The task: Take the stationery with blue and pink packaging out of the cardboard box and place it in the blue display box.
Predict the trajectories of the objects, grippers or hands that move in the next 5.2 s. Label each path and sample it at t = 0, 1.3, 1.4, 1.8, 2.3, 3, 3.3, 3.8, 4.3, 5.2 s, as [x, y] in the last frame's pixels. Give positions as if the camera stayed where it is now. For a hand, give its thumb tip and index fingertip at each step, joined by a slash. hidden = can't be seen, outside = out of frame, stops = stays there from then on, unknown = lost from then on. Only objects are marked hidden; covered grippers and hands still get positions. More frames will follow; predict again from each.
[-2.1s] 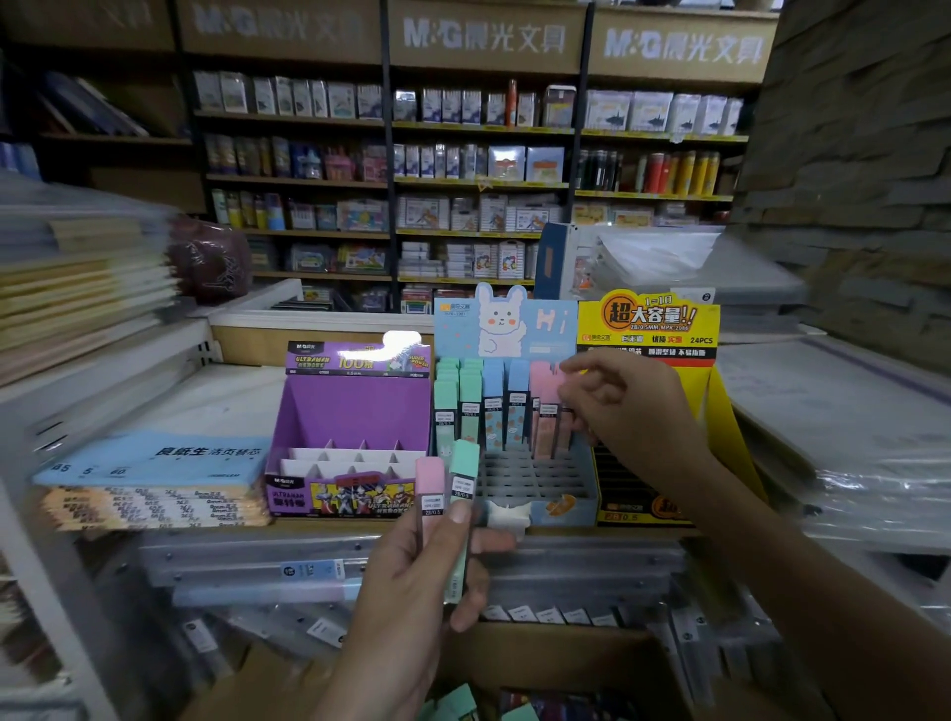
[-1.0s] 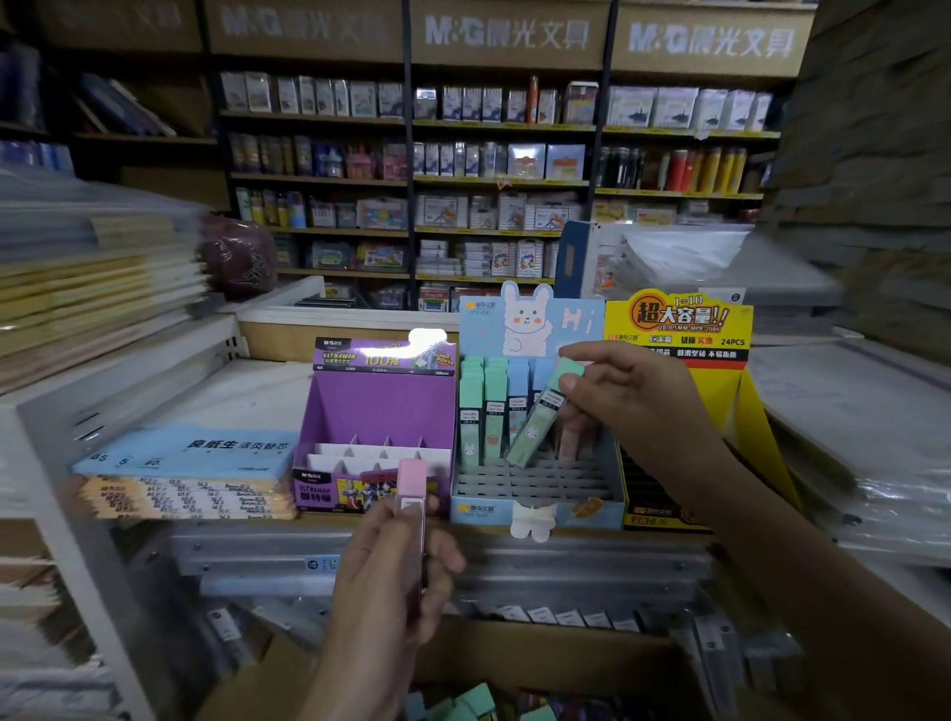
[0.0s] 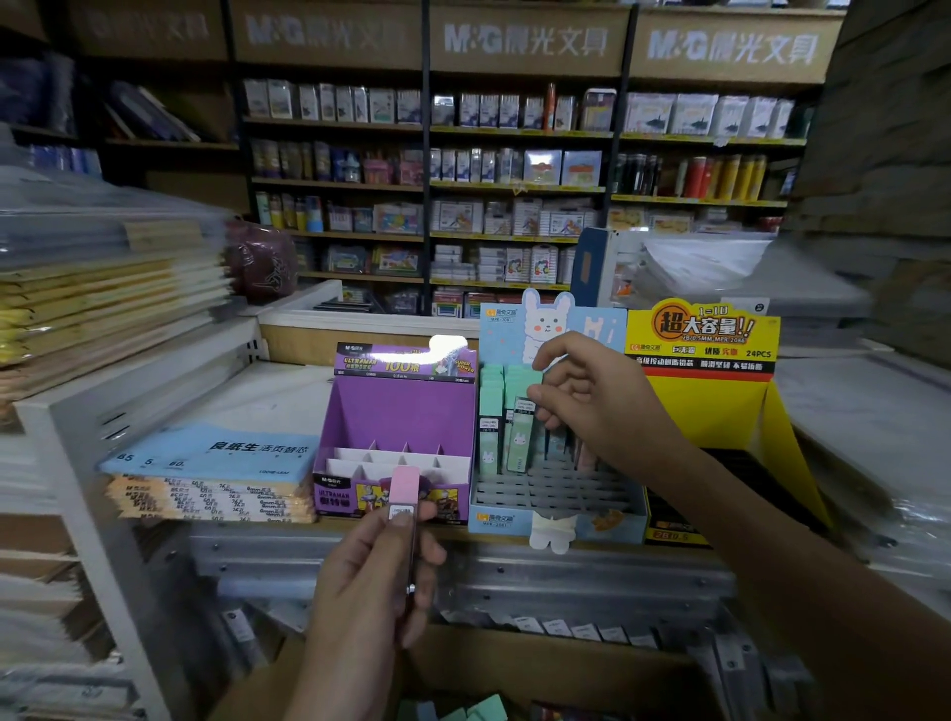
slim pink lead refill case: [404, 516] [493, 464] [514, 449] [590, 416] [604, 425] [610, 421] [612, 423] [606, 420] stops
left hand: [406, 515]/[438, 507] [506, 445]/[530, 463] [529, 433]/[558, 445] [613, 405]/[628, 394] [619, 412]/[621, 398] [628, 410]/[625, 378] [633, 406]/[642, 362] [617, 392]/[620, 371] [622, 388]/[629, 366] [619, 422]/[624, 384]
right hand: [534, 391]/[540, 374] [686, 465]/[678, 459] [703, 476]/[694, 483] [718, 483]/[724, 521] [716, 486]/[725, 518] [717, 484]/[725, 518] [716, 485]/[727, 519] [715, 492]/[724, 527] [693, 542]/[710, 518] [696, 544]/[710, 517]

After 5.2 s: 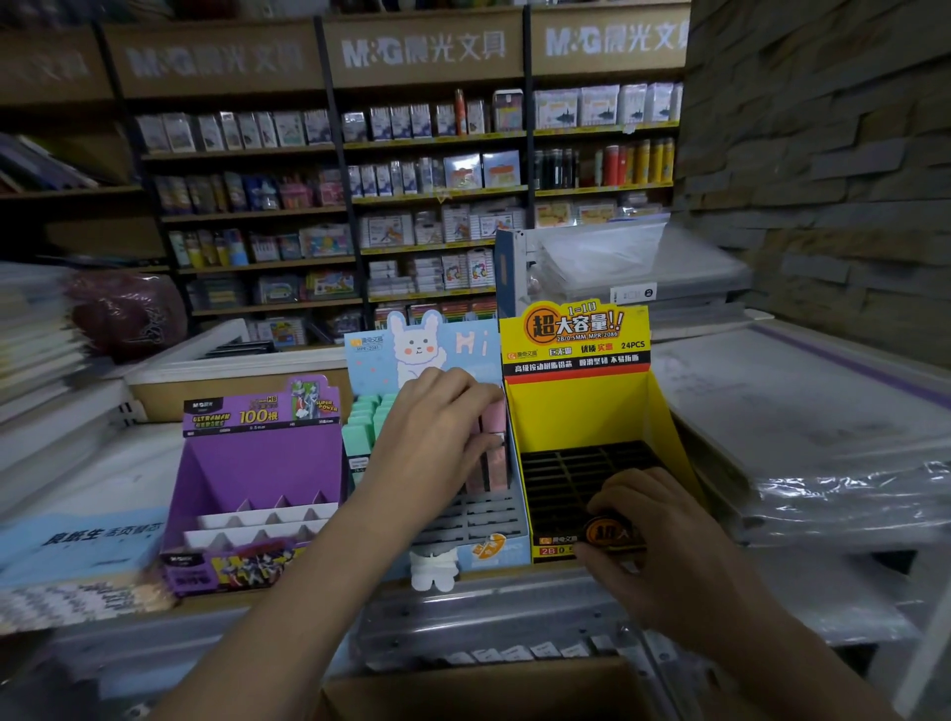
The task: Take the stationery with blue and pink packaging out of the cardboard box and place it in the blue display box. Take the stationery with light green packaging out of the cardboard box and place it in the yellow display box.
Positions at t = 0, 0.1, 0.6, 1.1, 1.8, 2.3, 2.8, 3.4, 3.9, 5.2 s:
slim pink lead refill case: hidden hidden hidden hidden hidden hidden hidden hidden outside [482, 568]
slim pink lead refill case: hidden hidden hidden hidden hidden hidden hidden hidden outside [379, 609]
slim pink lead refill case: hidden hidden hidden hidden hidden hidden hidden hidden outside [358, 523]
left hand: [495, 438]/[496, 397] [496, 438]/[496, 391] [454, 586]/[458, 561] outside outside outside outside outside outside [397, 569]/[423, 570]
right hand: [577, 556]/[592, 524] [576, 556]/[591, 522] [538, 597]/[546, 590] outside outside outside outside outside outside [473, 571]/[459, 547]

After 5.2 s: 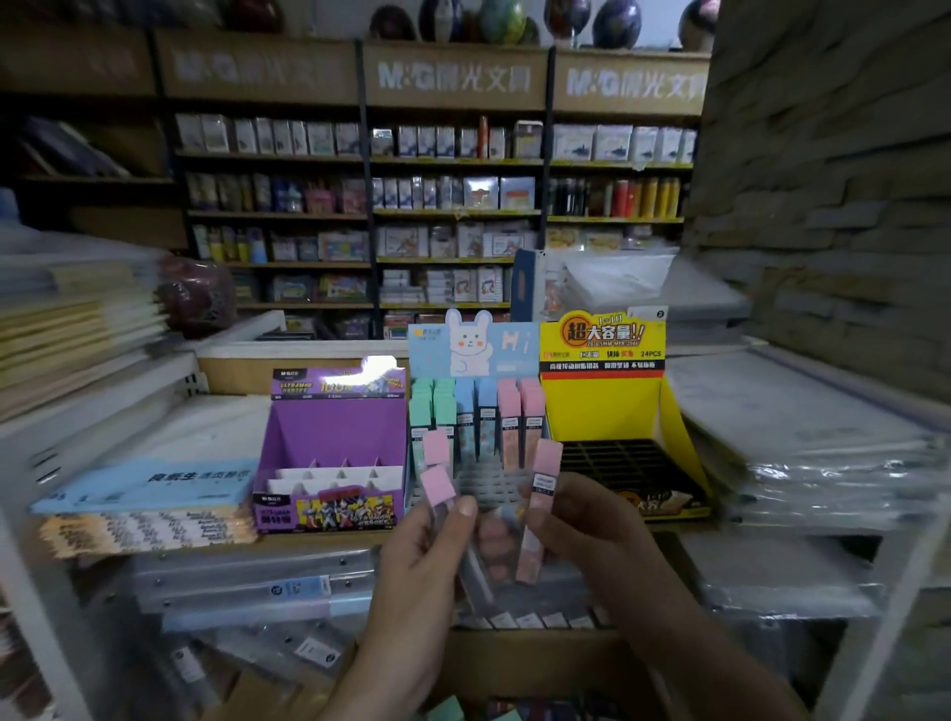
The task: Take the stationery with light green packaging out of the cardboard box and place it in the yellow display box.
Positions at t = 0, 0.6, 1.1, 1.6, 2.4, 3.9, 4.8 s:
slim pink lead refill case: [538, 510] [541, 438] [533, 427] [525, 432] [518, 436] stops
slim pink lead refill case: [456, 535] [448, 486] [446, 465] [448, 461] [464, 466] [552, 422] [540, 426]
slim pink lead refill case: [440, 468] [426, 439] [422, 434] [425, 431] [444, 432] [450, 443] [450, 440]
left hand: [472, 505]/[490, 509] [453, 473]/[465, 477] [448, 453]/[461, 462] [449, 450]/[461, 463] [459, 454]/[477, 458] [447, 443]/[486, 446] [446, 436]/[479, 435]
right hand: [529, 513]/[518, 494] [549, 412]/[546, 418] [548, 410]/[547, 407] [536, 413]/[538, 412] [534, 415]/[539, 420] [563, 396]/[569, 394] [551, 405]/[555, 401]

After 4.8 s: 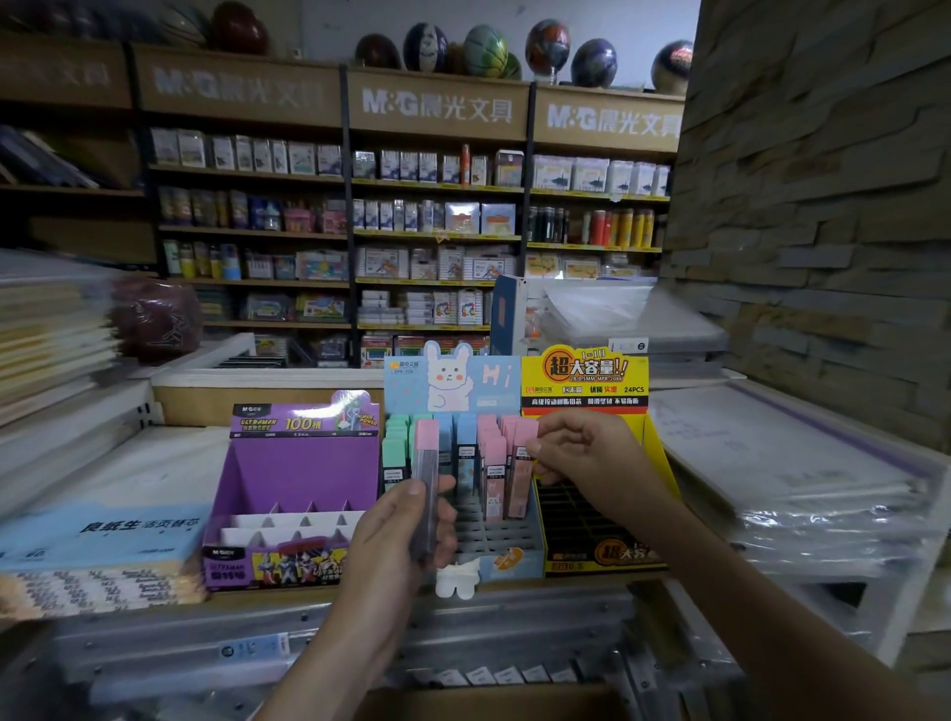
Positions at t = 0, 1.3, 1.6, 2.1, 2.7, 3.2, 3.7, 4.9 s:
slim pink lead refill case: [425, 486] [438, 478] [433, 482] [443, 475] [477, 464] [486, 478] [489, 484] [497, 475]
left hand: [420, 482]/[456, 481] [451, 492]/[457, 484] [447, 484]/[449, 487] [440, 476]/[458, 480] [485, 472]/[488, 473] [495, 487]/[487, 485] [498, 496]/[487, 498] [435, 627]/[439, 613]
right hand: [533, 446]/[537, 442] [529, 449]/[529, 449] [522, 459]/[535, 470] [546, 464]/[544, 464] [607, 512]/[615, 539] [607, 514]/[615, 541] [605, 514]/[608, 537] [558, 641]/[559, 635]

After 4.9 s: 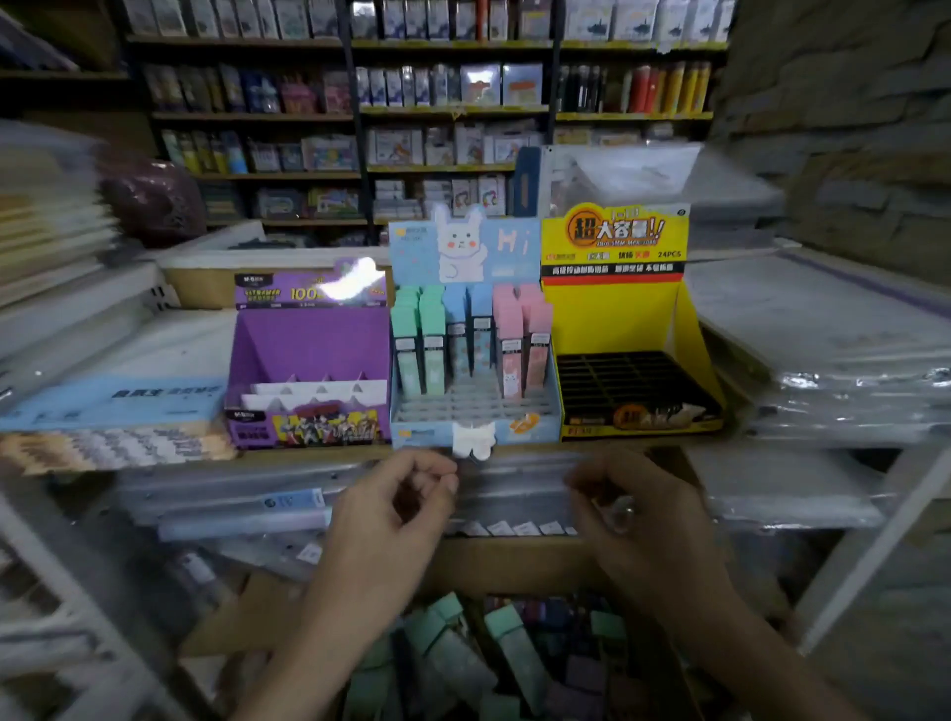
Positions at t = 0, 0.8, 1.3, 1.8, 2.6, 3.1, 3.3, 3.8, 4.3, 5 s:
slim blue lead refill case: hidden [398, 661] [398, 661] [411, 668] [401, 700] [376, 709] [378, 697] [346, 699] [319, 717] [412, 690]
wide green-capped lead case: hidden outside outside outside outside outside outside [476, 712] stops
left hand: [449, 481]/[453, 471] [384, 715]/[386, 677] outside/[398, 695] [404, 709]/[423, 695] outside/[424, 715] outside [375, 713]/[397, 714] outside/[372, 701] outside/[344, 720] [442, 684]/[443, 658]
right hand: [570, 497]/[571, 490] [502, 699]/[488, 701] [441, 701]/[418, 707] [408, 716]/outside outside/[578, 710] outside/[555, 665] outside/[548, 656] outside outside [448, 720]/[440, 691]

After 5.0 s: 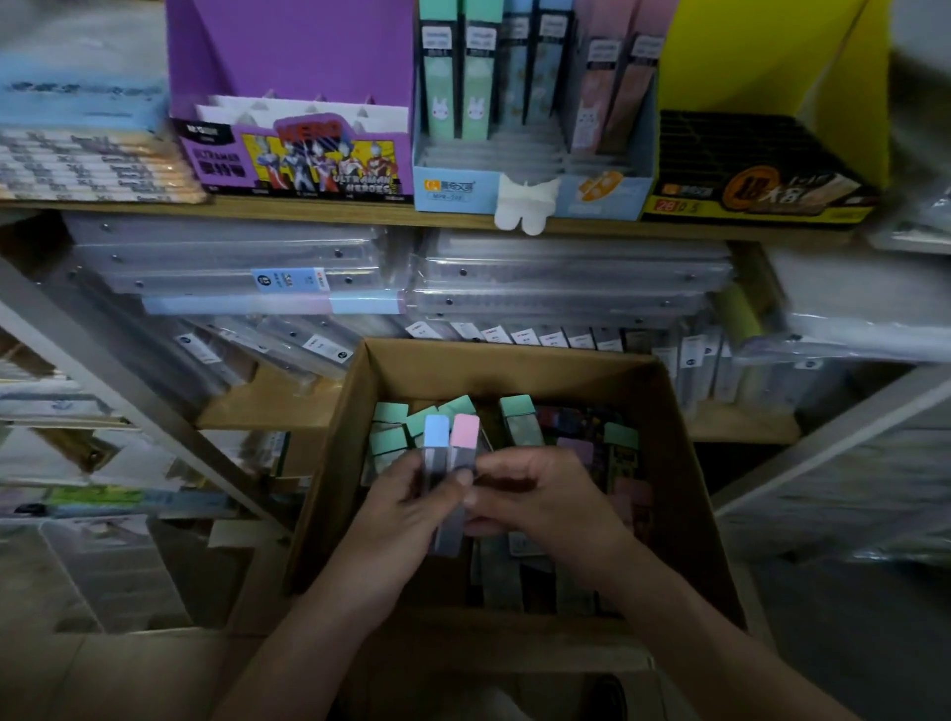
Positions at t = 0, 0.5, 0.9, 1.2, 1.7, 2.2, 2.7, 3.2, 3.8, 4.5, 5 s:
slim blue lead refill case: [434, 468] [392, 467] [370, 466] [346, 462] [359, 465] [449, 399] [472, 327] [494, 237] [496, 163] [489, 161] [488, 127]
slim pink lead refill case: [456, 483] [411, 490] [388, 486] [369, 481] [380, 487] [473, 419] [517, 353] [590, 240] [707, 27] [663, 42] [647, 70]
left hand: [467, 466]/[467, 444] [419, 474]/[427, 460] [397, 473]/[405, 454] [374, 469]/[381, 449] [394, 476]/[405, 464] [470, 410]/[485, 396] [509, 343]/[519, 326] [522, 228]/[556, 224] [505, 119]/[541, 122] [475, 105]/[523, 105] [486, 77]/[529, 66]
right hand: [471, 497]/[462, 472] [628, 572]/[606, 591] [564, 582]/[539, 584] [486, 570]/[458, 561] [482, 525]/[454, 508] [495, 369]/[489, 371] [537, 308]/[531, 287] [619, 172]/[626, 136] outside outside [667, 27]/outside

